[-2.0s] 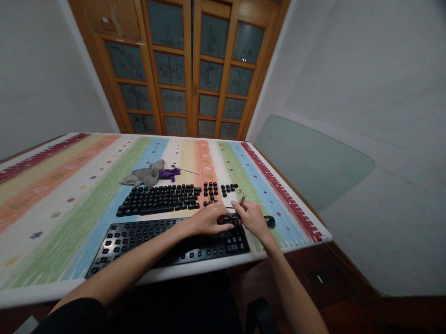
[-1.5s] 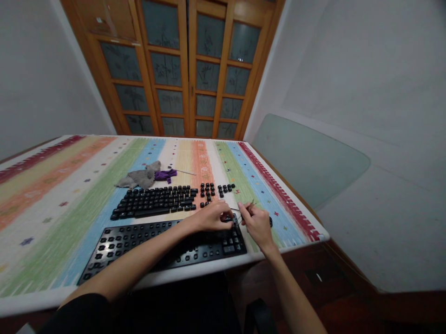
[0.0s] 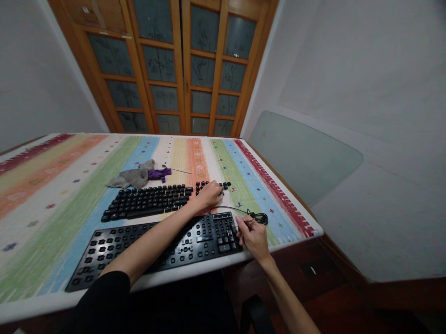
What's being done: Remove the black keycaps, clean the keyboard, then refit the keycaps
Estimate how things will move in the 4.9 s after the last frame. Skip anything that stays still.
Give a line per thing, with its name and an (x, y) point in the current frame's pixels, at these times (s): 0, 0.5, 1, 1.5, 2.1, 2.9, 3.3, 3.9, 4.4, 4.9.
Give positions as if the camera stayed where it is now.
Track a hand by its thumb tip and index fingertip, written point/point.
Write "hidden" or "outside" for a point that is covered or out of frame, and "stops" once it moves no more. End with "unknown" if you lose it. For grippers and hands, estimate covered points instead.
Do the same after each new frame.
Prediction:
wire keycap puller: (244, 223) (234, 217) (242, 199) (246, 200) (254, 201) (249, 230) (250, 233) (233, 211) (244, 201) (248, 201)
black keycap: hidden hidden (234, 214) (234, 212) (233, 203) (226, 189) stops
left hand: (221, 194)/(219, 196) (220, 195)/(219, 195) (223, 203)/(223, 202) (233, 217)/(233, 214) (232, 206)/(232, 204) (225, 194)/(224, 195) (225, 195)/(223, 195) (220, 217)/(222, 219) (234, 225)/(231, 220) (228, 214)/(230, 212)
right hand: (237, 218)/(239, 230) (227, 216)/(225, 224) (234, 197)/(237, 212) (239, 196)/(238, 208) (252, 194)/(249, 204) (241, 223)/(241, 233) (240, 229)/(238, 237) (226, 212)/(228, 226) (236, 197)/(239, 212) (241, 197)/(240, 207)

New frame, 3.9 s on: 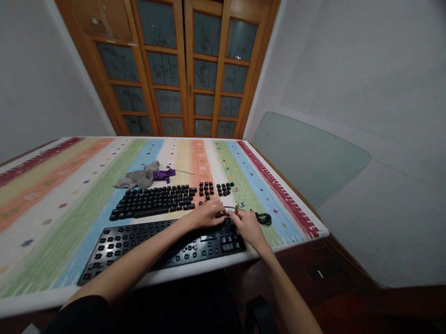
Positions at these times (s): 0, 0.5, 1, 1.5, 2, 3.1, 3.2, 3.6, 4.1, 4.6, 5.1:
wire keycap puller: (236, 211) (247, 201) (251, 201) (255, 198) (255, 199) (250, 226) (248, 230) (238, 232) (236, 202) (241, 204) (251, 210)
black keycap: hidden (236, 217) (236, 212) (230, 196) stops
black keycap: hidden hidden hidden hidden hidden hidden hidden hidden (228, 222) (230, 218) (226, 196)
left hand: (224, 217)/(225, 219) (237, 225)/(234, 220) (231, 214)/(234, 212) (230, 201)/(230, 200) (230, 199)/(229, 199) (225, 204)/(225, 201) (222, 213)/(222, 211) (219, 234)/(219, 230) (225, 231)/(223, 226) (226, 223)/(226, 221) (225, 200)/(225, 200)
right hand: (229, 212)/(231, 226) (239, 196)/(242, 212) (244, 197)/(243, 207) (250, 193)/(248, 203) (249, 194)/(248, 205) (243, 218)/(242, 230) (240, 225)/(239, 236) (229, 229)/(227, 235) (228, 202)/(232, 217) (232, 201)/(232, 212) (243, 205)/(243, 217)

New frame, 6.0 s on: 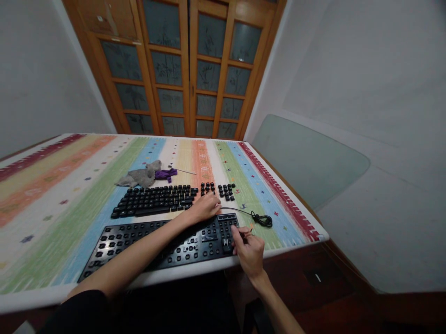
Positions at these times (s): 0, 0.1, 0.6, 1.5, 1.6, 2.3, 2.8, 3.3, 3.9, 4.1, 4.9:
wire keycap puller: (244, 234) (240, 236) (227, 212) (250, 211) (251, 213) (257, 236) (246, 242) (245, 207) (250, 206) (253, 208) (256, 230)
black keycap: hidden hidden hidden hidden hidden hidden hidden (240, 229) (239, 224) (235, 210) (233, 203)
left hand: (220, 206)/(219, 208) (217, 213)/(216, 216) (215, 218)/(218, 219) (221, 204)/(223, 204) (220, 201)/(221, 202) (219, 200)/(217, 204) (222, 219)/(220, 220) (231, 222)/(229, 220) (237, 228)/(236, 227) (234, 213)/(233, 212) (233, 205)/(229, 207)
right hand: (233, 229)/(232, 241) (231, 232)/(228, 240) (220, 210)/(222, 225) (242, 206)/(242, 217) (243, 210)/(242, 221) (249, 230)/(248, 244) (239, 236)/(236, 243) (238, 206)/(242, 222) (242, 204)/(244, 217) (248, 204)/(247, 214) (248, 224)/(247, 236)

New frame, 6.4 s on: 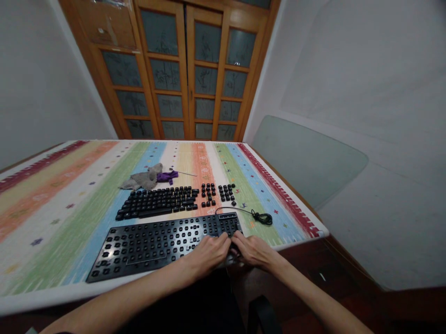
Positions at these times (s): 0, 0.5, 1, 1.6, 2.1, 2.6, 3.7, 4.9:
wire keycap puller: (246, 235) (245, 232) (242, 228) (239, 228) (242, 190) (237, 189) (241, 187) (191, 162)
wide black keycap: (231, 241) (225, 205) stops
left hand: (222, 252)/(226, 251) (225, 207)/(223, 208) (224, 205)/(223, 208) (224, 204)/(221, 207) (173, 201)/(174, 201) (100, 218)/(102, 219) (110, 228)/(114, 227) (115, 229)/(122, 230)
right hand: (233, 248)/(232, 245) (239, 231)/(242, 233) (237, 227)/(241, 233) (238, 227)/(241, 229) (238, 195)/(241, 198) (234, 193)/(238, 195) (238, 190)/(242, 195) (195, 170)/(195, 166)

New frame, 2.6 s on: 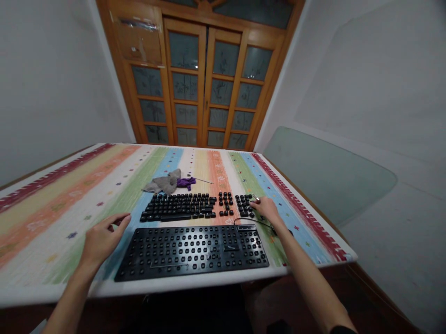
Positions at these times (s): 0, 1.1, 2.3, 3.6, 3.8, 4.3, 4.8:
wire keycap puller: (256, 199) (260, 198) (214, 170) (225, 183) stops
purple cleaning cloth: (185, 183) (185, 183) (185, 183) (140, 235) (150, 226) (145, 222) (153, 229)
left hand: (130, 218)/(129, 219) (136, 228)/(137, 228) (140, 230)/(145, 231) (117, 227)/(135, 217) (118, 228)/(135, 216) (139, 247)/(143, 218) (149, 279)/(145, 222)
right hand: (251, 204)/(254, 206) (255, 201)/(258, 206) (212, 177)/(212, 173) (151, 234)/(140, 240) (158, 227)/(151, 231) (159, 225)/(146, 228) (166, 227)/(152, 234)

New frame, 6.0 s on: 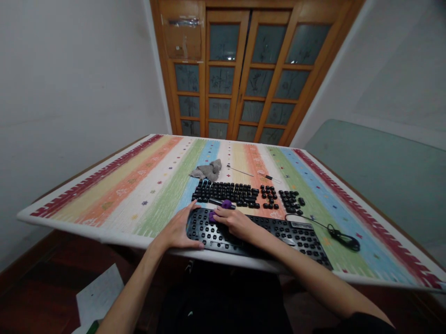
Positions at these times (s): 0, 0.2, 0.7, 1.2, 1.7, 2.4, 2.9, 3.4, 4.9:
purple cleaning cloth: (219, 211) (226, 213) (248, 218) (227, 222) (247, 220) (238, 227) (251, 230) (265, 215) (257, 210)
right hand: (225, 221)/(211, 221) (230, 224)/(221, 224) (257, 230)/(245, 229) (235, 227)/(227, 223) (254, 225)/(250, 227) (248, 229)/(239, 227) (268, 237)/(252, 232) (273, 220)/(264, 216) (266, 217)/(253, 207)

